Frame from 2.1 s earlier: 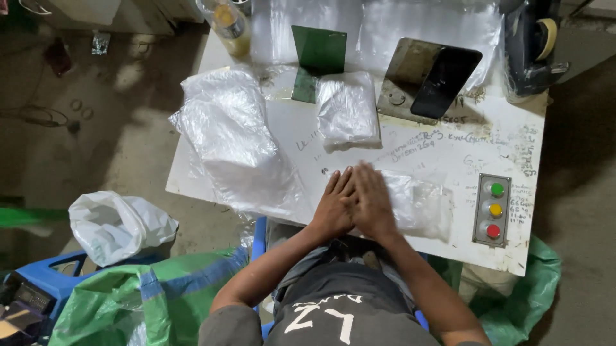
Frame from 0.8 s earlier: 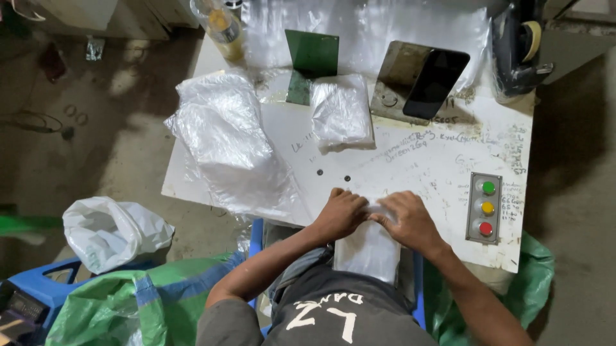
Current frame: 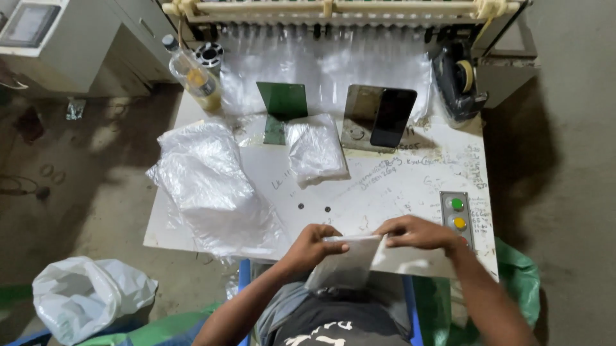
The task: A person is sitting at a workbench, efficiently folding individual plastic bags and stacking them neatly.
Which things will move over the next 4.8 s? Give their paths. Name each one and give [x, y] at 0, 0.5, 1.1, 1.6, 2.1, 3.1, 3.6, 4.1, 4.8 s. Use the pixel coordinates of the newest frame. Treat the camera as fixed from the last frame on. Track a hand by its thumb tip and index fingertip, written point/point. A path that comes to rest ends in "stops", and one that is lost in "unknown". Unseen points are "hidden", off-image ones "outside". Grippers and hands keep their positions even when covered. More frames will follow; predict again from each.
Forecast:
folded pack of clear plastic bags: [345, 261] [298, 224] [295, 210] [339, 221] [364, 237] [311, 143] stops
bundle of clear plastic bags: hidden hidden hidden hidden hidden [270, 85] [280, 81] [230, 66] [348, 234]
bundle of clear plastic bags: hidden hidden hidden hidden hidden [375, 78] [365, 78] [426, 87] [390, 187]
left hand: [349, 249]/[344, 244] [296, 237]/[294, 232] [290, 224]/[286, 221] [362, 241]/[364, 239] [370, 249]/[371, 245] [210, 104]/[234, 116] [262, 79]/[253, 97] [234, 105]/[236, 113] [310, 201]/[316, 205]
right hand: [383, 236]/[382, 236] [491, 74]/[475, 87] [478, 106]/[480, 117] [428, 174]/[428, 180] [366, 243]/[369, 249] [436, 103]/[438, 118] [388, 95]/[399, 95] [452, 136]/[455, 120] [403, 213]/[370, 211]

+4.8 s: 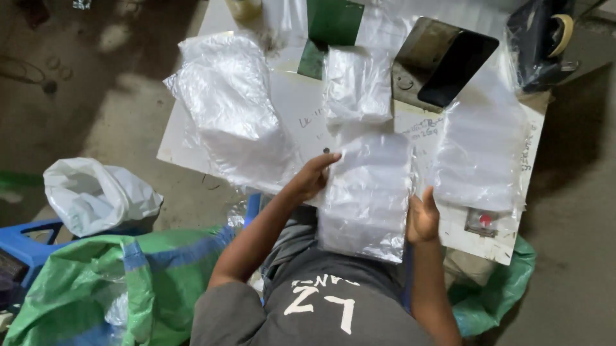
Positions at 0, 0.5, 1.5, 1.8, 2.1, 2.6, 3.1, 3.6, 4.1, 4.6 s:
bundle of clear plastic bags: [367, 196] [437, 124] [378, 181] [374, 204] [371, 200] [383, 208] [386, 212] [456, 191] [397, 193] [434, 196]
single thin transparent bag: hidden hidden hidden hidden hidden hidden [257, 159] [386, 182] [390, 171] [383, 176]
left hand: [335, 155]/[339, 160] [397, 160]/[394, 147] [364, 154]/[350, 139] [360, 183]/[359, 177] [365, 187]/[357, 168] [255, 152]/[253, 154] [260, 152]/[258, 155] [363, 162]/[374, 167] [359, 184]/[355, 173] [342, 168]/[337, 169]
right hand: [432, 186]/[395, 177] [423, 166]/[423, 153] [379, 217]/[387, 190] [389, 209]/[390, 193] [372, 210]/[379, 194] [389, 210]/[392, 197] [393, 213]/[401, 201] [459, 196]/[479, 190] [398, 227]/[405, 195] [441, 204]/[450, 197]

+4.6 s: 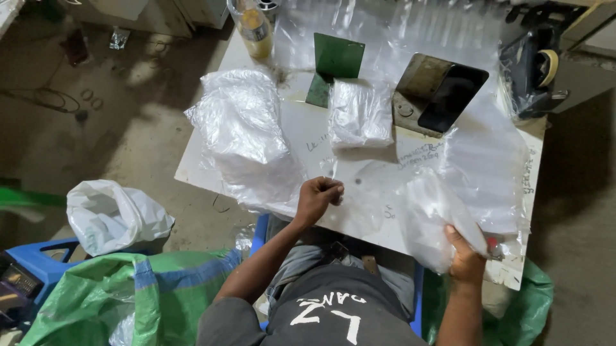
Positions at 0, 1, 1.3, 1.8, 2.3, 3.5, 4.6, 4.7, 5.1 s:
bundle of clear plastic bags: [436, 219] [384, 221] [405, 209] [385, 220] [375, 213] [389, 199] [370, 186] stops
bundle of clear plastic bags: [484, 173] [484, 173] [484, 173] [484, 173] [484, 173] [484, 173] [490, 169] [504, 158] [401, 257]
single thin transparent bag: [385, 197] [381, 191] [405, 183] [381, 193] [365, 188] [404, 199] [381, 187] stops
left hand: [346, 188]/[340, 189] [351, 195]/[364, 179] [365, 210]/[369, 201] [390, 221]/[389, 216] [409, 241]/[407, 236] [371, 201]/[373, 178] [392, 208]/[373, 165] [420, 218]/[396, 156] [372, 269]/[363, 279]
right hand: [442, 227]/[452, 220] [387, 235]/[386, 213] [408, 230]/[412, 210] [376, 235]/[376, 219] [390, 230]/[387, 216] [341, 203]/[347, 175] [496, 169]/[512, 161] [487, 201]/[510, 183] [438, 272]/[447, 230]

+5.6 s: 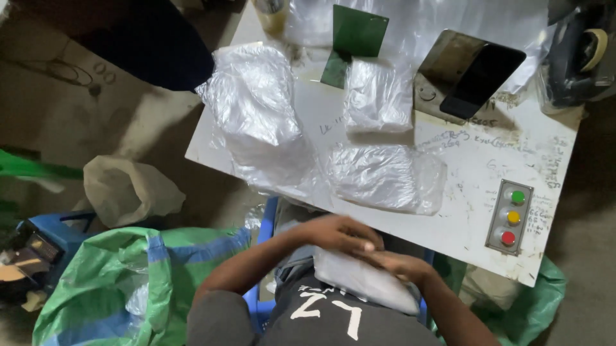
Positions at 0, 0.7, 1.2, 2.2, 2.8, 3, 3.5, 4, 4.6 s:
bundle of clear plastic bags: [380, 177] [380, 177] [387, 188] [361, 217] [413, 218] [505, 226] [414, 209] [379, 218] [417, 204]
bundle of clear plastic bags: [366, 277] [385, 188] [386, 178] [374, 198] [429, 203] [537, 223] [427, 206] [389, 205] [432, 197]
single thin transparent bag: [389, 179] [389, 179] [401, 187] hidden hidden hidden hidden hidden hidden
single thin transparent bag: hidden hidden hidden hidden [348, 164] [400, 200] [401, 184] [392, 185] [418, 184]
left hand: [370, 243]/[381, 236] [358, 189]/[353, 178] [347, 182]/[370, 161] [324, 182]/[318, 164] [360, 179]/[365, 178] [392, 176]/[403, 186] [368, 175]/[367, 176] [370, 193]/[364, 192] [379, 203]/[386, 196]
right hand: [392, 271]/[356, 252] [394, 198]/[394, 189] [348, 186]/[357, 156] [388, 225]/[384, 198] [427, 233]/[439, 211] [510, 236]/[531, 233] [421, 239]/[430, 213] [409, 222]/[415, 208] [419, 215]/[422, 214]

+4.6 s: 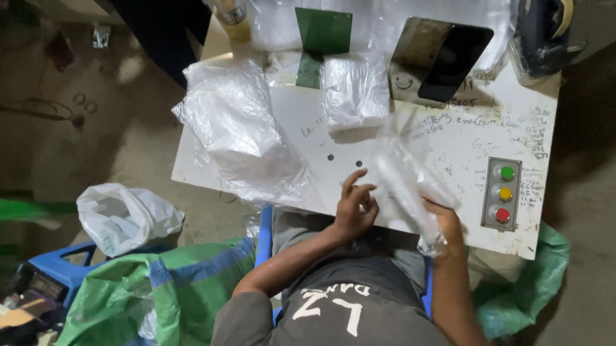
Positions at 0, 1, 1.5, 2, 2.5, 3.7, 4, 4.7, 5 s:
bundle of clear plastic bags: [409, 195] [383, 187] [407, 187] [382, 207] [381, 222] [353, 175] [352, 181] [382, 179] [360, 98]
bundle of clear plastic bags: [424, 185] [383, 183] [409, 183] [382, 207] [381, 223] [353, 175] [352, 181] [382, 179] [360, 98]
single thin transparent bag: [409, 173] [397, 188] [419, 189] [384, 191] [381, 217] [353, 175] [352, 181] [382, 179] [360, 98]
left hand: [372, 198]/[379, 191] [396, 236]/[396, 206] [376, 187]/[381, 160] [372, 201]/[368, 198] [380, 192]/[373, 176] [356, 193]/[354, 182] [374, 198]/[372, 188] [389, 224]/[392, 212] [343, 114]/[326, 87]
right hand: [415, 204]/[417, 202] [437, 180]/[434, 171] [340, 190]/[358, 153] [383, 207]/[383, 194] [399, 190]/[404, 180] [572, 30]/[570, 39] [543, 92]/[541, 98] [429, 167]/[388, 162] [411, 100]/[421, 80]

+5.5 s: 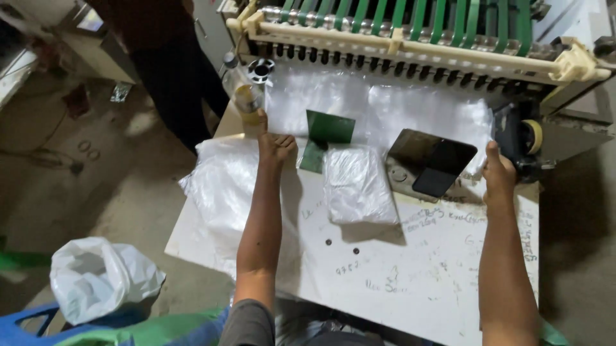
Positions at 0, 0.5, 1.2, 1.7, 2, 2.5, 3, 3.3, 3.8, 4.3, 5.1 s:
bundle of clear plastic bags: [318, 98] [325, 98] [310, 161] [370, 282] [387, 265] [379, 280] [375, 274] [375, 268] [367, 278] [387, 290] [491, 304]
bundle of clear plastic bags: [430, 115] [425, 106] [494, 249] [474, 276] stops
single thin transparent bag: hidden hidden hidden hidden hidden hidden hidden hidden hidden [261, 242] [382, 279]
left hand: [262, 112]/[269, 119] [308, 96]/[304, 107] [302, 199]/[292, 181] [338, 270]/[336, 263] [372, 265]/[368, 253] [355, 294]/[354, 289] [360, 254]/[351, 233] [361, 268]/[355, 257] [284, 248]/[275, 244] [281, 241]/[268, 241] [354, 253]/[378, 258]
right hand: [490, 141]/[488, 150] [437, 135]/[452, 132] [446, 291]/[462, 239] [429, 281]/[400, 271] [417, 285]/[400, 258] [403, 307]/[400, 295] [375, 293]/[375, 266] [390, 281]/[382, 270] [377, 288]/[379, 269] [396, 302]/[404, 286] [419, 329]/[422, 304]

